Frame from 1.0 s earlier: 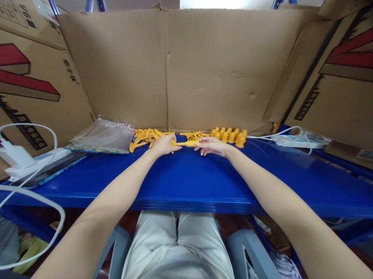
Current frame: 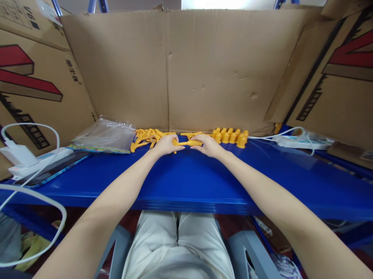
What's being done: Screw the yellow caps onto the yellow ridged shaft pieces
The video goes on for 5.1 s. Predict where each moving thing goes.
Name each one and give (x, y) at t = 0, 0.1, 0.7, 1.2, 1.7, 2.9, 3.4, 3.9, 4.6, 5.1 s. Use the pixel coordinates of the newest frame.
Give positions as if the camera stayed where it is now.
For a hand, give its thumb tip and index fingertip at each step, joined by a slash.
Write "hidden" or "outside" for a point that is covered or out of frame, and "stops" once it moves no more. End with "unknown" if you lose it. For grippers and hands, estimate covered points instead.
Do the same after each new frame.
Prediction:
yellow ridged T-shaped shaft: (181, 143) (181, 144) (182, 144) (183, 144) (202, 129) hidden hidden hidden hidden hidden
yellow cap: (195, 143) (195, 143) (196, 144) (197, 146) (213, 131) hidden hidden hidden hidden hidden
yellow cap: (242, 140) (242, 140) (242, 140) (242, 140) (242, 140) (242, 140) (242, 140) (240, 141) (235, 142) (225, 143)
left hand: (184, 147)/(178, 144) (184, 148)/(178, 144) (184, 147)/(178, 144) (186, 149)/(181, 141) (184, 148)/(182, 148) (184, 149)/(182, 150) (184, 148)/(182, 150) (179, 145)/(178, 146) (163, 145)/(164, 143) (164, 144)/(164, 140)
right hand: (190, 148)/(189, 143) (190, 148)/(188, 143) (189, 148)/(189, 147) (191, 146)/(192, 145) (210, 127)/(210, 126) unknown

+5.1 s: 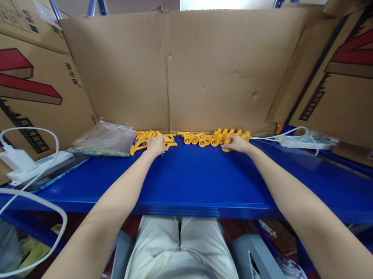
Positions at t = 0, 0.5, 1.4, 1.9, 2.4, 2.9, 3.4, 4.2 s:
yellow ridged T-shaped shaft: hidden (168, 134) (175, 141) (185, 151) (182, 143) (182, 147) stops
yellow cap: (227, 144) (227, 144) (226, 143) (226, 143) (223, 141) (207, 146) (197, 146) (198, 146)
left hand: (164, 146)/(165, 142) (165, 136)/(165, 131) (177, 133)/(172, 132) (182, 154)/(184, 152) (181, 147)/(181, 147) (180, 150)/(181, 149) (182, 147)/(183, 144) (184, 148)/(181, 148)
right hand: (221, 146)/(226, 144) (221, 150)/(225, 146) (221, 150)/(225, 147) (219, 149)/(225, 146) (217, 148)/(218, 142) (207, 149)/(203, 145) (197, 149)/(192, 143) (200, 137)/(204, 151)

